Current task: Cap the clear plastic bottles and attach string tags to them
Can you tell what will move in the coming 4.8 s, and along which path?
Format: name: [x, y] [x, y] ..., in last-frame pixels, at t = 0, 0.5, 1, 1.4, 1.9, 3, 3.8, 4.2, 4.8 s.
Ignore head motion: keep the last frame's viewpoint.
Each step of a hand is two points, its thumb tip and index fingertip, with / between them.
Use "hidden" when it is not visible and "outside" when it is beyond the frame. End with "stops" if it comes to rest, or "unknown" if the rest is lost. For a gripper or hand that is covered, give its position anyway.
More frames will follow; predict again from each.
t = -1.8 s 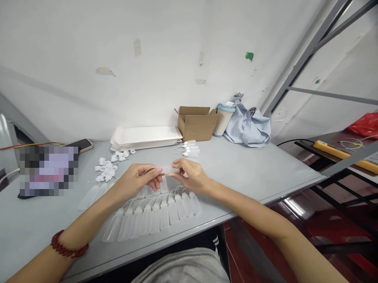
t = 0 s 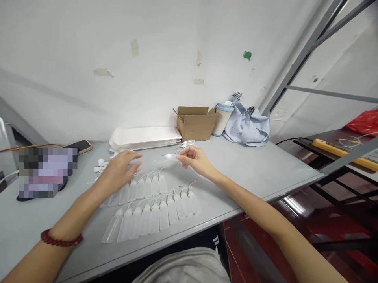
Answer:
clear plastic dropper bottle: [174, 158] [190, 154] stops
clear plastic dropper bottle: [194, 203] [194, 203] [194, 203] [194, 203] [197, 201] [174, 180] [170, 171] stops
small white bottle cap: hidden hidden [123, 161] [131, 161] [149, 166] [165, 171] [163, 170] stops
left hand: [140, 161]/[141, 158] [121, 161]/[126, 159] [121, 164]/[124, 167] [132, 162]/[130, 160] [153, 167]/[153, 164] [166, 171]/[165, 169] [164, 170]/[163, 170] [164, 172]/[164, 172] [167, 174]/[164, 177]
right hand: [176, 157]/[182, 157] [190, 155]/[193, 153] [188, 162]/[193, 158] [188, 174]/[200, 180] [192, 204]/[207, 201] [170, 178]/[174, 189] [171, 175]/[169, 173] [172, 174]/[170, 174] [171, 168]/[174, 177]

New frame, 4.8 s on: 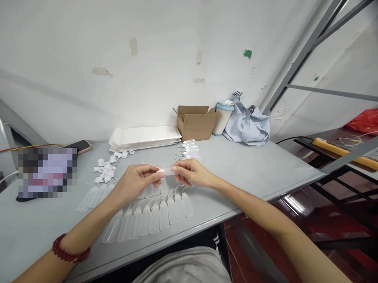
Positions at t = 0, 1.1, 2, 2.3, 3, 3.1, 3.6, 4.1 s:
left hand: [167, 173]/[165, 176] [168, 171]/[164, 183] [166, 171]/[161, 187] [168, 174]/[164, 186] [167, 176]/[164, 186] [167, 177]/[167, 181] [167, 173]/[162, 184] [164, 170]/[157, 182]
right hand: [172, 168]/[174, 177] [170, 170]/[171, 169] [171, 168]/[176, 176] [173, 168]/[182, 178] [172, 168]/[183, 177] [172, 167]/[185, 175] [170, 168]/[176, 177] [170, 170]/[171, 177]

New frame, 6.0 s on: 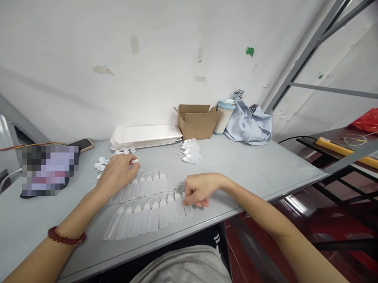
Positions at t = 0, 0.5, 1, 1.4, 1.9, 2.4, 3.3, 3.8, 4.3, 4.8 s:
clear plastic dropper bottle: [188, 204] [190, 202] [183, 185] [179, 172] [173, 172] stops
small white bottle cap: [135, 161] [144, 164] [159, 173] [166, 176] stops
left hand: [136, 163]/[136, 162] [146, 164]/[143, 164] [163, 175]/[160, 174] [169, 178]/[167, 174] [170, 174]/[165, 173] [172, 175]/[168, 173] [170, 174]/[163, 187] [169, 174]/[170, 177] [169, 174]/[159, 189] [169, 177]/[168, 181]
right hand: [185, 205]/[200, 207] [184, 204]/[202, 205] [179, 187]/[187, 189] [172, 180]/[181, 173] [171, 176]/[178, 173] [169, 178]/[176, 173] [168, 179]/[175, 175] [167, 181]/[177, 178] [168, 181]/[175, 175] [170, 173]/[175, 175]

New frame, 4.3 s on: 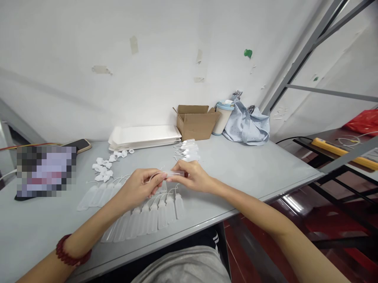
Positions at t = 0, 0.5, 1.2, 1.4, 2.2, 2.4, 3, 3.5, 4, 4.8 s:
clear plastic dropper bottle: [171, 175] [171, 174] [172, 170] [171, 172] [173, 179] [176, 158] [191, 145] [191, 145] [191, 145] hidden
clear plastic dropper bottle: [180, 207] [180, 207] [180, 207] [180, 207] [180, 207] [180, 207] [180, 207] [180, 207] [179, 206] [180, 183]
small white bottle cap: [165, 175] [166, 175] [166, 171] [165, 173] [167, 180] [171, 158] hidden hidden hidden hidden
small white bottle cap: hidden hidden hidden hidden hidden hidden hidden hidden [127, 153] [146, 159]
left hand: [169, 174]/[158, 190] [168, 178]/[168, 182] [165, 173]/[164, 186] [170, 176]/[162, 190] [170, 181]/[159, 195] [159, 165]/[157, 174] [126, 153]/[126, 154] [122, 156]/[123, 152] [129, 157]/[132, 158] [149, 159]/[145, 157]
right hand: [167, 181]/[175, 176] [169, 174]/[174, 175] [168, 173]/[172, 170] [168, 173]/[171, 175] [171, 176]/[176, 186] [177, 156]/[178, 165] [197, 139]/[190, 133] [182, 178]/[196, 181] [180, 202]/[196, 200] [173, 185]/[188, 185]

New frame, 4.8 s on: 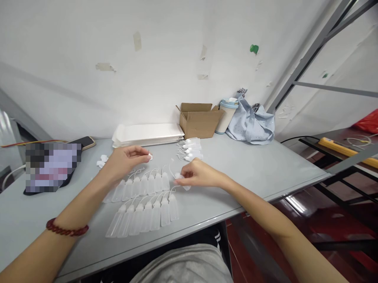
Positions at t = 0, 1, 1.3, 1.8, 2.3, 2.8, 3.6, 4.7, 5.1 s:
clear plastic dropper bottle: [183, 182] [176, 168] [176, 169] [173, 169] [174, 171] [174, 170] [174, 169] [175, 169] [176, 173]
small white bottle cap: [149, 156] [169, 166] [169, 167] [167, 169] [168, 170] [167, 169] [167, 167] [167, 168] [168, 172]
left hand: [152, 156]/[149, 155] [170, 163]/[160, 158] [173, 166]/[164, 163] [169, 169]/[165, 169] [171, 172]/[168, 172] [173, 169]/[163, 181] [169, 167]/[169, 164] [171, 170]/[169, 180] [172, 174]/[169, 185]
right hand: [176, 183]/[191, 183] [169, 177]/[172, 167] [169, 178]/[174, 167] [173, 173]/[174, 168] [172, 174]/[175, 173] [172, 174]/[174, 167] [172, 175]/[175, 166] [174, 174]/[175, 168] [174, 178]/[178, 176]

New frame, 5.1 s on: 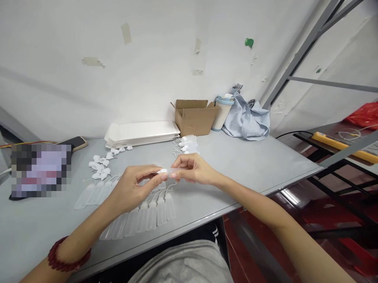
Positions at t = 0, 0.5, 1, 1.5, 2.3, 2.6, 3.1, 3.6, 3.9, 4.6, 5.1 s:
clear plastic dropper bottle: [170, 172] [169, 170] [172, 172] [171, 169] [171, 170] [186, 139] [189, 138] stops
clear plastic dropper bottle: [170, 207] [170, 207] [170, 207] [170, 207] [170, 207] [170, 207] [170, 207] [170, 207] [170, 207] [173, 204] [178, 175]
small white bottle cap: [163, 171] [163, 169] [165, 174] [165, 170] [165, 169] [181, 139] hidden hidden hidden hidden hidden
small white bottle cap: hidden hidden hidden hidden hidden hidden hidden [129, 154] [130, 154] [146, 158] [160, 170]
left hand: [167, 173]/[165, 184] [166, 168]/[157, 186] [168, 176]/[165, 183] [167, 170]/[159, 186] [164, 173]/[162, 175] [122, 152]/[130, 150] [120, 157]/[132, 149] [128, 157]/[134, 154] [131, 155]/[133, 151] [148, 159]/[149, 156] [164, 173]/[162, 171]
right hand: [168, 177]/[173, 175] [169, 175]/[171, 170] [169, 164]/[181, 171] [169, 171]/[170, 169] [168, 163]/[182, 166] [187, 136]/[183, 137] [192, 136]/[183, 132] [182, 152]/[184, 155] [178, 195]/[185, 199] [170, 205]/[187, 204] [176, 177]/[182, 176]

